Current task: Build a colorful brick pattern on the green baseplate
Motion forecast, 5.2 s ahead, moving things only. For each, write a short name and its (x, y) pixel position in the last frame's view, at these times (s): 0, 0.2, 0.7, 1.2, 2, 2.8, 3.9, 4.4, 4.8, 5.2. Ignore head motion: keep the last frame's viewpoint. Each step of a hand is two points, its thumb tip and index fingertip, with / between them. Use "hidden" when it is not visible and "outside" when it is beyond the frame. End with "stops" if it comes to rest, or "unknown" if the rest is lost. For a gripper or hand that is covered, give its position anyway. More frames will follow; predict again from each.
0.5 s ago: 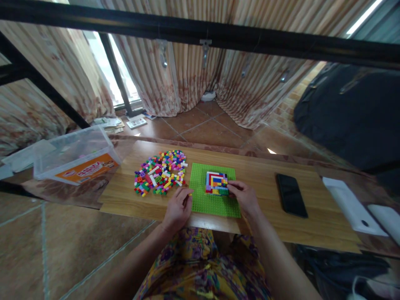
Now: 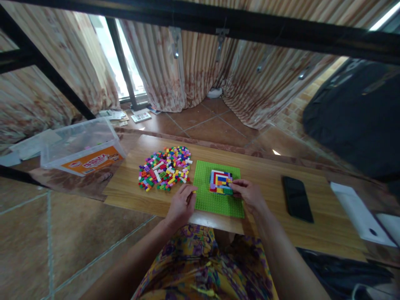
small yellow brick: (194, 192) (195, 192) (194, 192) (195, 192) (196, 193) (202, 192) (220, 186) stops
left hand: (195, 194)/(199, 191) (195, 194)/(200, 191) (195, 194)/(199, 191) (195, 194)/(200, 191) (194, 194)/(198, 193) (196, 195)/(199, 195) (196, 195)/(201, 195) (196, 195)/(200, 196) (197, 195)/(201, 195) (201, 210)/(204, 198)
right hand: (228, 184)/(231, 184) (227, 183)/(230, 183) (229, 182)/(230, 181) (227, 181)/(229, 182) (209, 195)/(207, 193) (207, 194)/(203, 193) (225, 182)/(224, 184) (235, 192)/(221, 185) (233, 194)/(220, 186) (244, 200)/(233, 189)

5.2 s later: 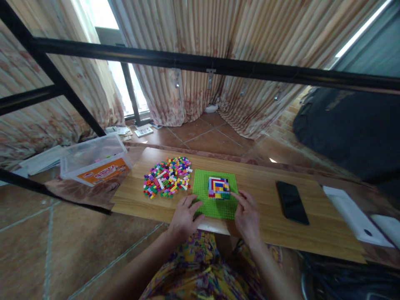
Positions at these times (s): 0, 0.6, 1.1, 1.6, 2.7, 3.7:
left hand: (202, 215)/(204, 204) (208, 207)/(210, 199) stops
right hand: (240, 204)/(230, 194) (194, 189)/(191, 189) (192, 187)/(190, 188) (241, 185)/(237, 183) (231, 185)/(228, 187) (235, 186)/(231, 181)

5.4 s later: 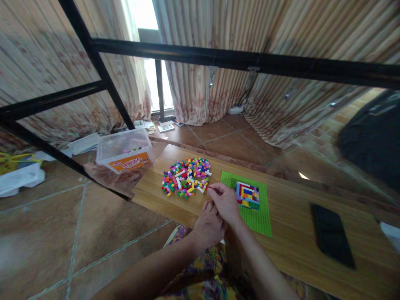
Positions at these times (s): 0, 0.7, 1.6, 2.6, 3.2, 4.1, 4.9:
small red brick: (208, 187) (231, 209) (224, 213) stops
right hand: (209, 188)/(209, 189) (233, 211)/(230, 207) (254, 207)/(251, 200) (260, 197)/(255, 201) (259, 197)/(256, 201) (260, 197)/(257, 196) (260, 193)/(260, 193)

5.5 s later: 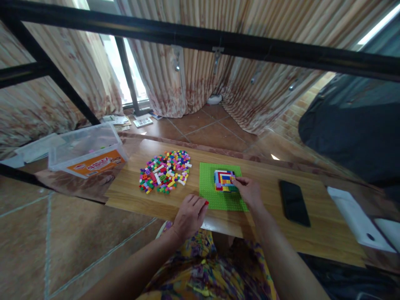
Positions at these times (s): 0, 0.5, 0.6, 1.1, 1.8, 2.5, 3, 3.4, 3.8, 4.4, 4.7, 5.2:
small red brick: (206, 203) (207, 202) (206, 202) (226, 195) (223, 184) (223, 184) (222, 184) (223, 182) (222, 183) (226, 182) stops
left hand: (208, 206)/(209, 206) (208, 206)/(208, 207) (208, 206)/(208, 207) (208, 207)/(211, 204) (207, 207)/(210, 205) (206, 207)/(210, 205) (206, 207)/(210, 205) (206, 207)/(210, 205) (205, 207)/(210, 205) (178, 185)/(182, 184) (182, 183)/(183, 183) (192, 188)/(192, 187)
right hand: (233, 179)/(234, 180) (212, 202)/(208, 200) (209, 203)/(206, 202) (227, 196)/(224, 195) (225, 185)/(222, 186) (224, 184)/(221, 185) (225, 185)/(222, 184) (226, 181)/(227, 179) (224, 180)/(225, 182) (249, 195)/(247, 192) (250, 197)/(247, 195) (249, 197)/(246, 196)

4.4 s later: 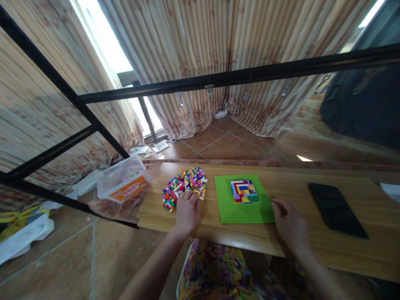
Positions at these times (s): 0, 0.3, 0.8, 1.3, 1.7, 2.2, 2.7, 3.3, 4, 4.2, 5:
small pale pink brick: hidden hidden (209, 201) (210, 202) (215, 201) (221, 200) (226, 198) (247, 194) stops
left hand: (197, 201)/(201, 200) (201, 198)/(202, 198) (210, 202)/(210, 202) (212, 203)/(211, 205) (208, 199)/(207, 203) (198, 200)/(198, 199) (227, 201)/(231, 199) (245, 200)/(245, 201) (247, 198)/(248, 198) (244, 198)/(247, 197) (242, 205)/(247, 197)

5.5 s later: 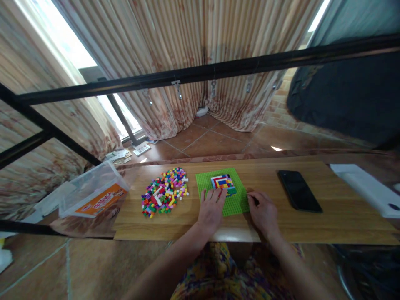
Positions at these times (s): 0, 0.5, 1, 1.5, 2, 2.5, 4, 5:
left hand: (219, 202)/(226, 191) (184, 204)/(187, 197) (179, 198)/(180, 199) (185, 199)/(187, 200) (221, 194)/(225, 191) (224, 192)/(227, 183) (223, 189)/(220, 181) (176, 208)/(178, 208)
right hand: (250, 196)/(247, 196) (243, 200)/(243, 197) stops

